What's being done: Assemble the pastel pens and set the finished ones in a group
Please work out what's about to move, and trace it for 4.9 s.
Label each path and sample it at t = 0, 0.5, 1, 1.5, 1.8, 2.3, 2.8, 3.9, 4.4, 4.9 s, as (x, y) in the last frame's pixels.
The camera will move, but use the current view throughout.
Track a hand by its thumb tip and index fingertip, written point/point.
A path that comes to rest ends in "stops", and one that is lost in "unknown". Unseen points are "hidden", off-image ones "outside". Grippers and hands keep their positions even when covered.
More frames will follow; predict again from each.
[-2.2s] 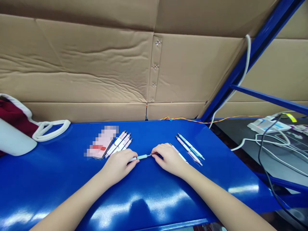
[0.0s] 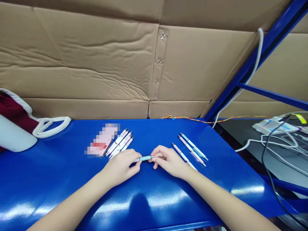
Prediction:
left hand: (139, 161)/(143, 161) (139, 161)/(143, 161) (139, 162)/(143, 161) (138, 165)/(142, 165) (140, 165)/(142, 167) (140, 164)/(142, 164) stops
right hand: (152, 159)/(153, 158) (151, 158)/(154, 158) (152, 159)/(153, 160) (153, 161)/(151, 163) (154, 162)/(150, 163) (152, 162)/(150, 160) (157, 159)/(153, 162) (151, 162)/(151, 165) (152, 162)/(153, 162) (151, 162)/(153, 161)

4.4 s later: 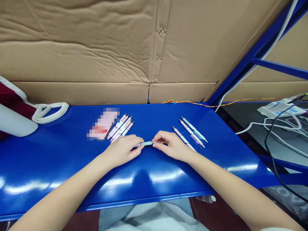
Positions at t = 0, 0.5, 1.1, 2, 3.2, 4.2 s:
light blue pen: (144, 144) (144, 143) (144, 143) (144, 144) hidden (191, 137)
pink and white pen: (126, 130) (126, 130) (126, 130) (126, 130) (126, 132) (144, 143)
left hand: (142, 147)/(144, 145) (141, 146)/(143, 145) (141, 146)/(143, 145) (141, 147)/(144, 146) (128, 134)/(124, 136) (143, 145)/(142, 142)
right hand: (153, 144)/(154, 144) (152, 144)/(154, 143) (152, 144)/(152, 144) (152, 145)/(153, 145) (175, 125)/(176, 123) (152, 145)/(154, 148)

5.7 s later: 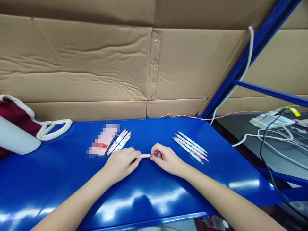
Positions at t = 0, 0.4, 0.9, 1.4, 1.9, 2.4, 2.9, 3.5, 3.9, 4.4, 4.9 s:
left hand: (139, 158)/(141, 156) (138, 157)/(141, 153) (136, 157)/(135, 157) (146, 160)/(145, 157) (146, 160)/(145, 161) (145, 161)/(143, 161) (137, 159)/(136, 159) (137, 158)/(138, 157) (138, 158)/(138, 157) (139, 160)/(139, 158) (136, 156)/(137, 155)
right hand: (152, 158)/(153, 157) (154, 154)/(153, 152) (155, 152)/(153, 151) (149, 158)/(148, 160) (149, 158)/(148, 160) (156, 159)/(154, 156) (151, 160)/(152, 162) (157, 151)/(155, 153) (155, 152)/(154, 154) (154, 155)/(149, 154) (159, 155)/(158, 157)

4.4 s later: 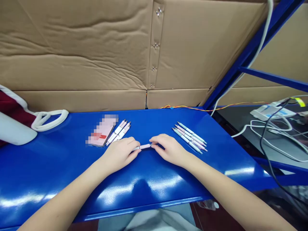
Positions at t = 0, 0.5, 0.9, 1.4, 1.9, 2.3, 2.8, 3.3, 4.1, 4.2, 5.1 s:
right hand: (154, 145)/(149, 144) (159, 145)/(157, 147) (154, 146)/(154, 146) (151, 147)/(150, 147) (151, 147)/(150, 148) (152, 145)/(151, 149) (151, 148)/(152, 148) (151, 145)/(153, 151) (150, 149)/(150, 147) (151, 147)/(150, 148) (151, 145)/(151, 150)

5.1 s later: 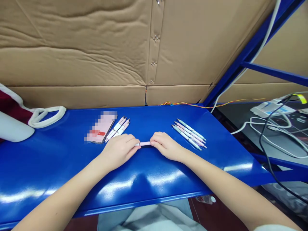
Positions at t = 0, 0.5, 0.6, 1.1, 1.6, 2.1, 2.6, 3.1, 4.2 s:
pink and white pen: (141, 144) (181, 146) (182, 146) (184, 143) (186, 140) stops
pink and white pen: (122, 129) (122, 129) (122, 129) (127, 136) (142, 141) (141, 146) (141, 146) (140, 143) (139, 144)
left hand: (139, 146)/(139, 144) (132, 138)/(130, 136) (127, 135)/(125, 133) (129, 138)/(125, 140) (135, 142)/(137, 141) (139, 146)/(138, 144) stops
right hand: (150, 142)/(151, 147) (166, 127)/(168, 129) (167, 129)/(168, 130) (163, 129)/(165, 131) (150, 143)/(150, 145) (150, 148)/(151, 150) (150, 147)/(152, 147) (151, 143)/(151, 145) (150, 142)/(150, 145)

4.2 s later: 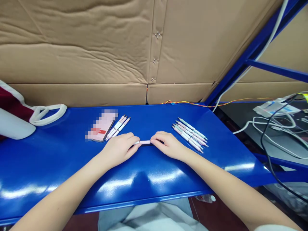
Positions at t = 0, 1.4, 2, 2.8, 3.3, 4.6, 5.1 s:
left hand: (139, 144)/(139, 143) (144, 146)/(144, 142) (145, 148)/(143, 146) (134, 143)/(131, 143) (135, 143)/(132, 144) (136, 144)/(133, 144) (137, 145)/(134, 145)
right hand: (151, 141)/(150, 143) (148, 145)/(147, 145) (155, 144)/(152, 142) (155, 137)/(155, 138) (153, 138)/(153, 140) (153, 140)/(152, 141) (152, 142)/(150, 143)

